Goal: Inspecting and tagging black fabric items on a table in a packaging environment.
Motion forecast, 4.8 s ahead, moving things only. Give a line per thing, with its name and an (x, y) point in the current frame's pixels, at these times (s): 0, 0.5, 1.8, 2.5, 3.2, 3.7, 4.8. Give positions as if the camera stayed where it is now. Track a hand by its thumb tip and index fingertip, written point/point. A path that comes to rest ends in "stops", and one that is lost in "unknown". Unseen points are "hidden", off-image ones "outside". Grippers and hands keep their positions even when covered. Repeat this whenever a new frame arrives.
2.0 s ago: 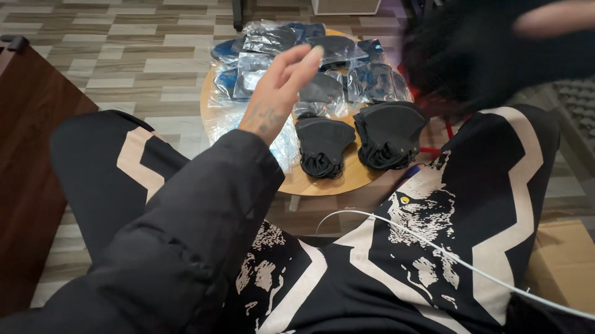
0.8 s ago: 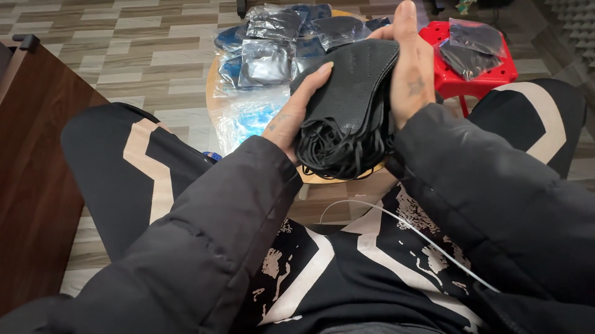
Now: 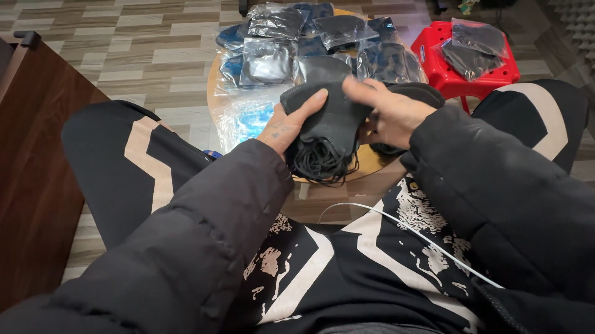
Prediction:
thick stack of black face masks: (325, 128) (331, 128) (334, 127) (341, 135) stops
black face mask: hidden hidden hidden hidden (352, 108) (299, 146) (302, 148)
left hand: (328, 91)/(300, 94) (361, 87)/(318, 93) (329, 126)/(297, 122) (305, 143)/(293, 135) (312, 118)/(300, 117) (288, 130)/(275, 136) (290, 134)/(279, 135)
right hand: (348, 75)/(341, 89) (337, 99)/(347, 98) (351, 108)/(364, 84) (358, 120)/(367, 101) (382, 92)/(379, 87) (354, 123)/(352, 119) (374, 112)/(376, 106)

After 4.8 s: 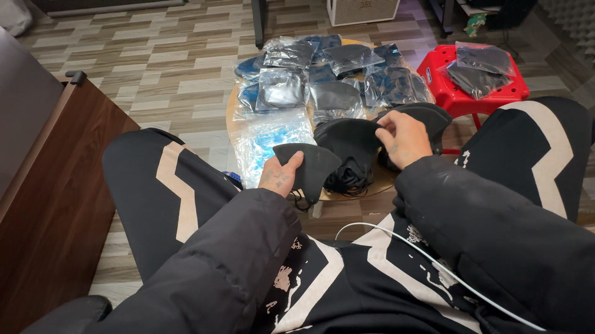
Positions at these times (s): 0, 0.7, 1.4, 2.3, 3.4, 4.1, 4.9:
black face mask: (311, 167) (292, 149) hidden hidden hidden hidden hidden
black face mask: (351, 137) (325, 164) (325, 164) (327, 164) (314, 165) (286, 149) hidden
black face mask: hidden hidden hidden hidden (351, 138) (327, 165) (328, 165)
left hand: (300, 154)/(290, 156) (314, 145)/(311, 150) (312, 133)/(307, 144) (332, 145)/(326, 153) (306, 152)/(294, 163) (307, 144)/(298, 153) (311, 136)/(309, 155)
right hand: (380, 132)/(382, 126) (348, 152)/(347, 146) (346, 143)/(345, 160) (341, 144)/(339, 152) (370, 137)/(377, 127) (346, 149)/(340, 146) (344, 146)/(347, 143)

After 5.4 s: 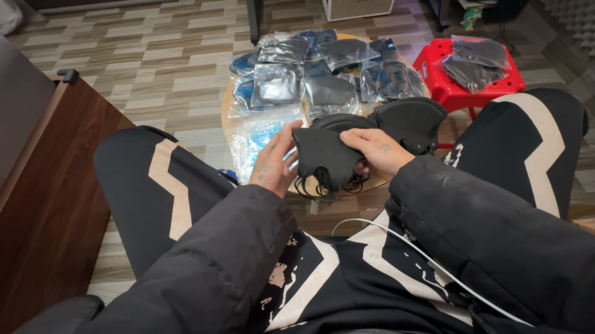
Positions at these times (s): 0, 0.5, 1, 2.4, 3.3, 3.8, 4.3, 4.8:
black face mask: (325, 156) (328, 162) (309, 158) (285, 145) hidden hidden hidden hidden
black face mask: hidden hidden hidden (326, 161) (324, 163) (326, 158) (322, 159) (308, 158)
left hand: (287, 127)/(300, 121) (318, 138)/(322, 142) (295, 149)/(286, 155) (302, 143)/(295, 146) (316, 134)/(312, 148) (293, 129)/(304, 125) (320, 148)/(315, 157) (288, 155)/(279, 161)
right hand: (342, 136)/(337, 147) (340, 136)/(336, 147) (352, 148)/(355, 129) (343, 143)/(337, 138) (338, 141)/(338, 147) (339, 135)/(335, 151) (338, 134)/(337, 145) (354, 156)/(351, 148)

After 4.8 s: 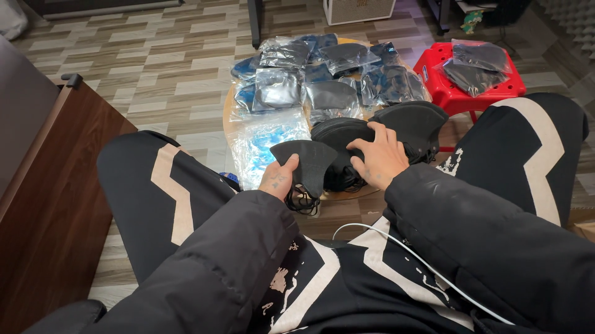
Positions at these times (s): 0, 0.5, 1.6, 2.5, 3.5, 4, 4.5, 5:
black face mask: hidden hidden (329, 164) (328, 161) (308, 160) (309, 159) (307, 159) hidden
black face mask: hidden hidden hidden hidden hidden (346, 138) (363, 130) (325, 164)
left hand: (289, 158)/(280, 164) (294, 155)/(284, 161) (314, 139)/(317, 154) (295, 134)/(309, 129) (287, 154)/(277, 160) (289, 153)/(279, 159) (289, 150)/(279, 155) (314, 146)/(310, 152)
right hand: (355, 159)/(352, 151) (368, 138)/(365, 130) (345, 150)/(347, 148) (342, 142)/(338, 157) (354, 158)/(355, 149) (366, 139)/(366, 129) (388, 115)/(388, 110) (346, 150)/(346, 145)

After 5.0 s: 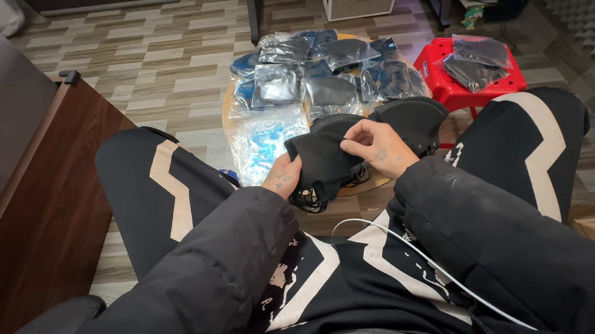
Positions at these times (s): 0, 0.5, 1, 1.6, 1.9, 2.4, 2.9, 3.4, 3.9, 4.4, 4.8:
black face mask: (324, 160) (327, 160) (328, 152) (328, 153) (328, 151) (311, 149) (312, 149) (302, 145) hidden hidden hidden
black face mask: hidden hidden hidden hidden hidden hidden hidden (357, 132) (324, 159) stops
left hand: (314, 142)/(310, 148) (315, 127)/(309, 149) (295, 129)/(306, 122) (295, 129)/(308, 125) (320, 138)/(324, 146) (304, 149)/(299, 156) (302, 149)/(298, 155) (293, 146)/(287, 151) (315, 147)/(308, 148) (315, 124)/(311, 147) (317, 137)/(314, 147)
right hand: (346, 146)/(346, 141) (344, 144)/(346, 140) (346, 137)/(338, 151) (343, 136)/(335, 148) (339, 131)/(335, 137) (352, 145)/(356, 132) (360, 141)/(368, 125) (383, 116)/(380, 115) (345, 146)/(344, 142) (348, 144)/(352, 143) (341, 138)/(339, 147)

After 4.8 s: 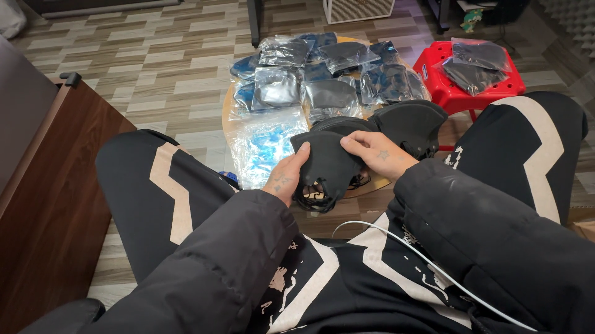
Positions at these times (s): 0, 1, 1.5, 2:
black face mask: (327, 160) (326, 161) (306, 157) (308, 158)
left hand: (317, 140)/(314, 150) (320, 142)/(322, 148) (289, 154)/(279, 158) (297, 152)/(287, 154)
right hand: (341, 141)/(339, 149) (336, 138)/(333, 147) (351, 156)/(352, 148) (360, 143)/(360, 136)

